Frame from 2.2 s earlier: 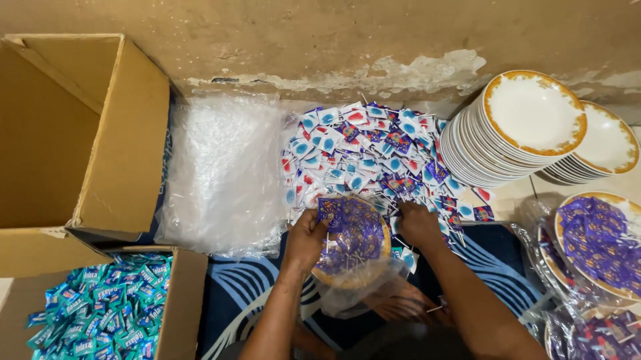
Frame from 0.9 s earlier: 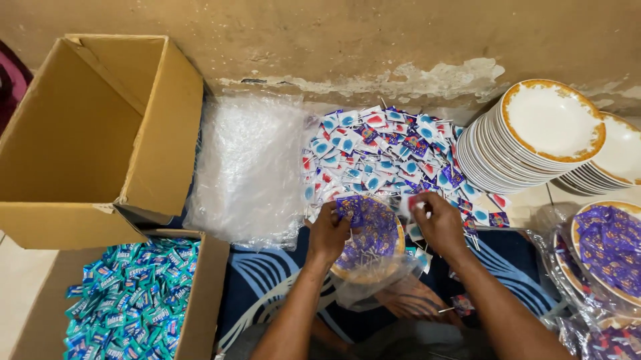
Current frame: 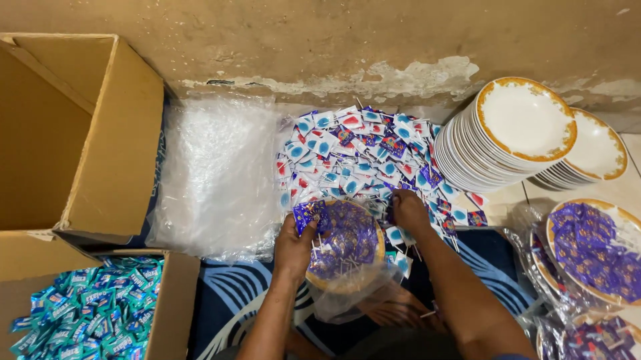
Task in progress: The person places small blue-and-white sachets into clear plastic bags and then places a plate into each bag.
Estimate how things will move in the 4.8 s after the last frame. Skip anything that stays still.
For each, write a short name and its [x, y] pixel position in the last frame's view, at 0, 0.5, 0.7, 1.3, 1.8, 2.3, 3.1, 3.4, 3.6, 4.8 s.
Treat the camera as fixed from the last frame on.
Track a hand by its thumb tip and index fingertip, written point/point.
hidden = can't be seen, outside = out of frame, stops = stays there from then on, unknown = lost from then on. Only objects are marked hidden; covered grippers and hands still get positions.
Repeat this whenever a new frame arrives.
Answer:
bunch of purple lollipop sachets: [311, 217] [317, 215] [319, 218] [318, 221] [303, 218] [312, 219] [301, 220] [301, 216] [308, 216] [330, 255]
left hand: [317, 221]/[314, 216] [322, 220]/[319, 217] [324, 222]/[322, 221] [331, 226]/[321, 225] [313, 216]/[311, 214] [315, 217]/[312, 215] [318, 217]/[308, 216] [317, 214]/[311, 214] [323, 216]/[316, 217] [341, 260]/[323, 249]
right hand: [396, 196]/[393, 192] [396, 207]/[395, 205] [396, 204]/[404, 194] [329, 242]/[326, 226] [377, 201]/[384, 191] [399, 206]/[396, 193] [342, 239]/[327, 218] [382, 208]/[381, 198] [386, 204]/[383, 193] [350, 267]/[356, 262]

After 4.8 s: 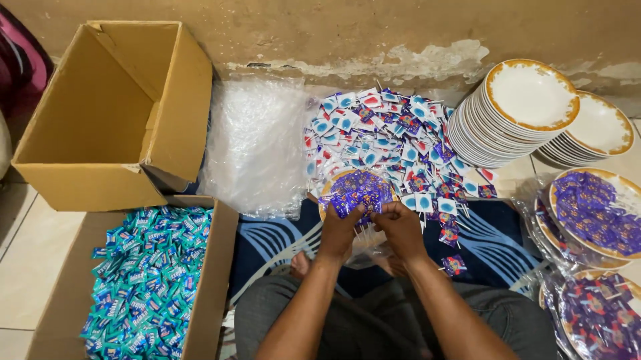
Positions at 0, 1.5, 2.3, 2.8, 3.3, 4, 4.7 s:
gold-rimmed plate of purple lollipops: [359, 198] [359, 198] [359, 198] [359, 198] [359, 198] [363, 205] [370, 213]
clear plastic bag: [366, 230] [369, 223] [363, 222] [368, 226] [369, 225] [367, 226] [386, 232]
bunch of purple lollipop sachets: [355, 203] [410, 259] [371, 212] [372, 213] [363, 214] hidden hidden
left hand: [364, 202]/[349, 196] [371, 255]/[358, 224] [360, 242]/[355, 242] [337, 209]/[332, 215] [339, 210]/[335, 215] [354, 256]/[347, 243] [366, 260]/[363, 253]
right hand: [371, 216]/[376, 213] [412, 282]/[405, 285] [366, 236]/[369, 238] [360, 246]/[362, 239] [362, 224]/[353, 211] [400, 237]/[404, 212] [438, 238]/[436, 231]

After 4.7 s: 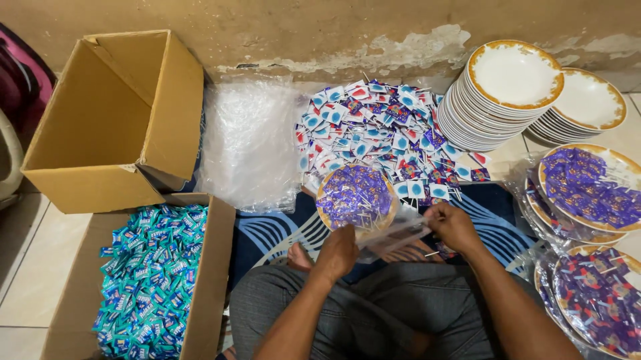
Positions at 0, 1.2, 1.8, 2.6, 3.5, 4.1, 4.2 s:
gold-rimmed plate of purple lollipops: [357, 200] [364, 194] [364, 193] [362, 194] [362, 177] [348, 175] [350, 174]
clear plastic bag: [375, 218] [396, 196] [397, 194] [395, 195] [393, 157] [379, 152] [379, 151]
left hand: [355, 246]/[352, 240] [358, 233]/[349, 225] [357, 225]/[348, 225] [331, 201]/[325, 201] [308, 176]/[328, 177] [298, 177]/[309, 177] [299, 178]/[311, 177]
right hand: [426, 222]/[424, 215] [440, 184]/[458, 176] [447, 213]/[462, 208] [385, 223]/[384, 227] [395, 195]/[400, 193] [402, 196]/[413, 159] [391, 188]/[401, 152]

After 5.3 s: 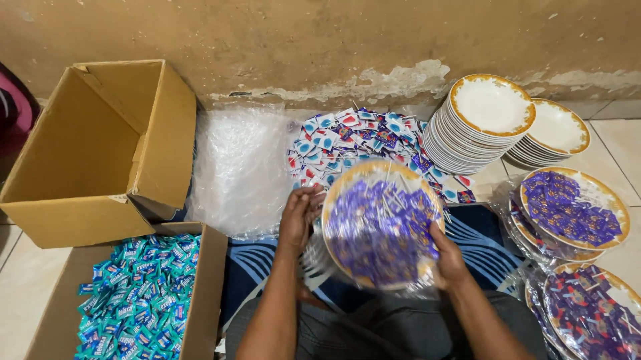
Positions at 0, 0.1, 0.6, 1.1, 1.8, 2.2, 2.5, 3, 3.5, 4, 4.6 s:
gold-rimmed plate of purple lollipops: [383, 225] [387, 244] [388, 266] [387, 238] [370, 225] [374, 226] [384, 222] [555, 255] [618, 330] [599, 302] [601, 282]
clear plastic bag: [379, 230] [381, 246] [386, 268] [383, 245] [373, 230] [377, 231] [385, 226] [557, 262] [616, 333] [592, 305] [599, 284]
left hand: [311, 198]/[315, 188] [324, 200]/[324, 176] [329, 195]/[333, 199] [346, 220]/[350, 216] [326, 217]/[340, 223] [337, 220]/[346, 226] [330, 232]/[349, 218] [316, 219]/[333, 219] [325, 225]/[329, 232] [335, 230]/[334, 235] [333, 233]/[336, 235]
right hand: [432, 221]/[404, 223] [437, 234]/[410, 233] [436, 248]/[411, 248] [436, 234]/[418, 228] [416, 217]/[395, 220] [421, 230]/[393, 226] [431, 240]/[404, 226] [622, 302]/[577, 267] outside outside/[628, 343] [622, 353]/[621, 344]

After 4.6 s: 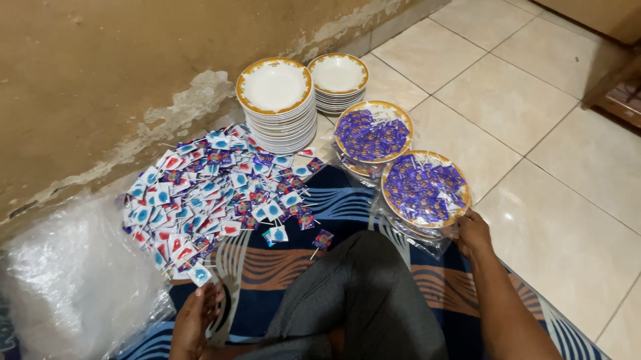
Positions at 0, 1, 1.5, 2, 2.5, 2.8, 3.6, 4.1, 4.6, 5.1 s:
empty gold-rimmed white plate: [273, 86] [273, 86] [272, 84] [264, 78] [209, 153] [223, 236] [245, 258] stops
clear plastic bag: [82, 282] [82, 282] [82, 282] [82, 282] [82, 282] [82, 282] [82, 282] [89, 277] [98, 272] [143, 237]
left hand: [199, 286]/[211, 282] [242, 128]/[237, 134] [257, 108]/[241, 105] [248, 109]/[232, 106] [177, 202]/[171, 193] [193, 272]/[190, 264] [219, 284]/[219, 284] [158, 298]/[114, 290] [134, 324]/[142, 304] [142, 295]/[150, 297]
right hand: [458, 219]/[456, 212] [311, 98]/[318, 92] [305, 99]/[317, 86] [299, 90]/[310, 74] [257, 158]/[266, 135] [265, 230]/[266, 207] [285, 253]/[284, 230] [282, 248]/[283, 235] [283, 247]/[284, 236] [275, 202]/[271, 207]

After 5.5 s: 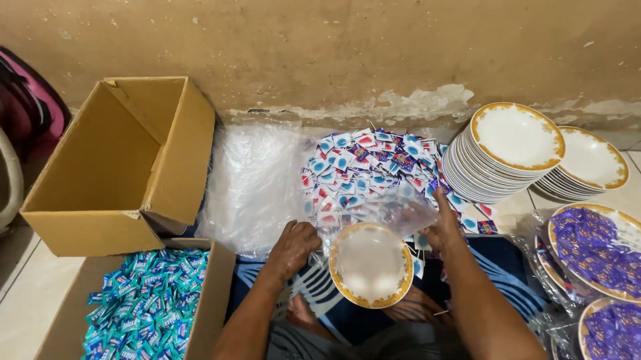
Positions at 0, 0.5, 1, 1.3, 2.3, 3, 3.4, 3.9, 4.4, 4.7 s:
empty gold-rimmed white plate: [371, 264] [371, 264] [371, 264] [371, 264] [371, 264] [371, 264] [371, 264] [373, 265] [380, 275] [377, 280]
clear plastic bag: [376, 220] [376, 196] [383, 199] [367, 197] [364, 203] [363, 175] [369, 186] [374, 195] [379, 214] [377, 216]
left hand: [313, 244]/[315, 249] [271, 208]/[265, 197] [348, 252]/[332, 220] [344, 247]/[341, 221] [335, 241]/[331, 239] [340, 222]/[336, 225] [340, 239]/[337, 239] [336, 248]/[331, 240] [334, 251]/[335, 249] [330, 257]/[332, 254]
right hand: [439, 191]/[433, 193] [418, 252]/[425, 245] [377, 238]/[383, 238] [371, 248]/[375, 246] [407, 256]/[412, 246] [398, 219]/[400, 213] [403, 242]/[403, 237] [408, 254]/[410, 245] [415, 266]/[419, 253] [413, 266]/[418, 262]

